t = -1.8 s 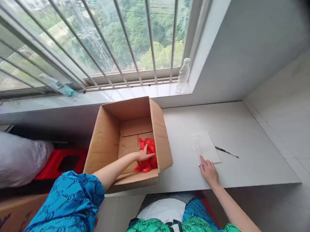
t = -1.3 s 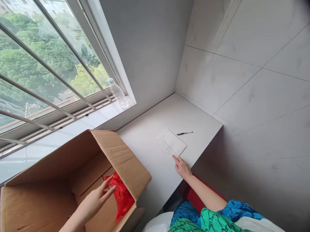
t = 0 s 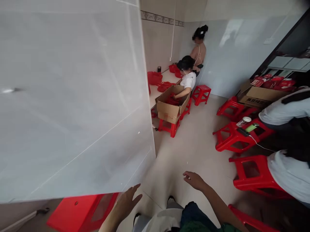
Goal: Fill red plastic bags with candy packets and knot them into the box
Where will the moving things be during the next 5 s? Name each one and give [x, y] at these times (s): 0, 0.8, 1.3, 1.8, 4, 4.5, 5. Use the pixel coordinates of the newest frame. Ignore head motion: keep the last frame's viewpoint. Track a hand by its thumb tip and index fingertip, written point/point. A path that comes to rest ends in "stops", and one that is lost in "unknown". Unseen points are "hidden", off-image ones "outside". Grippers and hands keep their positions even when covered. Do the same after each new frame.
left hand: [139, 195]/[140, 186] [169, 119]/[168, 120] [172, 97]/[170, 99] [166, 107]/[162, 111] [163, 109]/[163, 111] [164, 104]/[161, 109] [162, 107]/[161, 112]
right hand: [185, 179]/[182, 178] [180, 106]/[178, 108] [172, 98]/[172, 99] unknown

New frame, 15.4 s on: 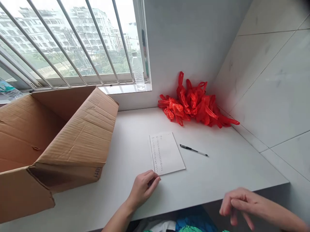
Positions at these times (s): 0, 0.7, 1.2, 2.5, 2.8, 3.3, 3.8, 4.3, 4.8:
red plastic bag with candy: hidden [182, 113] [159, 170] [156, 140] [157, 139] [158, 140] [161, 135] [163, 140] [157, 142]
left hand: [157, 178]/[157, 183] [159, 185]/[159, 189] [137, 166]/[138, 161] [155, 142]/[157, 140] [135, 133]/[134, 129] [136, 133]/[138, 135] [156, 144]/[158, 138] [159, 149]/[153, 158] [151, 152]/[148, 138]
right hand: [223, 199]/[222, 212] [180, 106]/[179, 104] [177, 154]/[175, 156] [159, 141]/[160, 141] [179, 130]/[180, 132] [181, 128]/[180, 129] [161, 138]/[159, 138] [166, 147]/[164, 147] [164, 148]/[161, 134]

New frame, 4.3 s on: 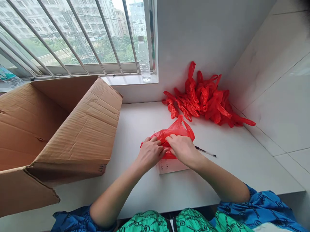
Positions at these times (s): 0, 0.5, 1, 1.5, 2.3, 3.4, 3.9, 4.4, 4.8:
red plastic bag with candy: [170, 138] [163, 140] [164, 139] [167, 137] [163, 139] [164, 137] [164, 137] [166, 139] [165, 141]
dark brown candy packet: hidden [158, 140] [157, 138] [151, 129] [168, 132] hidden hidden hidden hidden
small red candy packet: hidden hidden hidden hidden hidden [163, 134] [166, 137] [166, 140] [166, 140]
long pink and white candy packet: hidden hidden hidden [158, 134] [158, 135] [158, 135] [160, 136] [150, 129] [158, 131]
left hand: [165, 147]/[159, 156] [156, 150]/[154, 135] [158, 142]/[157, 136] [153, 133]/[150, 125] [156, 138]/[158, 139] [156, 137]/[157, 132] [154, 138]/[155, 139] [151, 132]/[151, 131] [156, 136]/[156, 136]
right hand: [172, 146]/[171, 145] [171, 146]/[167, 131] [169, 144]/[170, 139] [166, 138]/[164, 128] [169, 135]/[168, 134] [164, 140]/[162, 137] [168, 141]/[165, 138] [169, 137]/[169, 133] [170, 133]/[170, 133]

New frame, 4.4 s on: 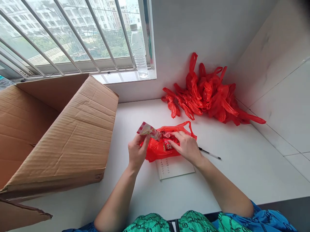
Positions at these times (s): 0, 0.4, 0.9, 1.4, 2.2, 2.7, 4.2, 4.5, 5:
red plastic bag with candy: [167, 142] [165, 145] [160, 140] [161, 139] [158, 132] [163, 143] [163, 139] [168, 138] [168, 141]
long pink and white candy packet: [149, 131] [157, 135] [162, 138] [158, 136] hidden hidden hidden hidden hidden
left hand: [150, 136]/[150, 134] [155, 140]/[156, 138] [148, 144]/[153, 130] [145, 144]/[142, 133] [114, 94]/[110, 87] [154, 111]/[172, 118] [146, 121]/[146, 114] [161, 132]/[158, 126] [162, 141]/[160, 130]
right hand: [169, 140]/[169, 134] [170, 137]/[171, 136] [173, 139]/[171, 136] [187, 127]/[190, 118] [209, 86]/[206, 87] [156, 130]/[152, 119] [192, 151]/[194, 156] [175, 142]/[174, 119] [163, 143]/[163, 128]

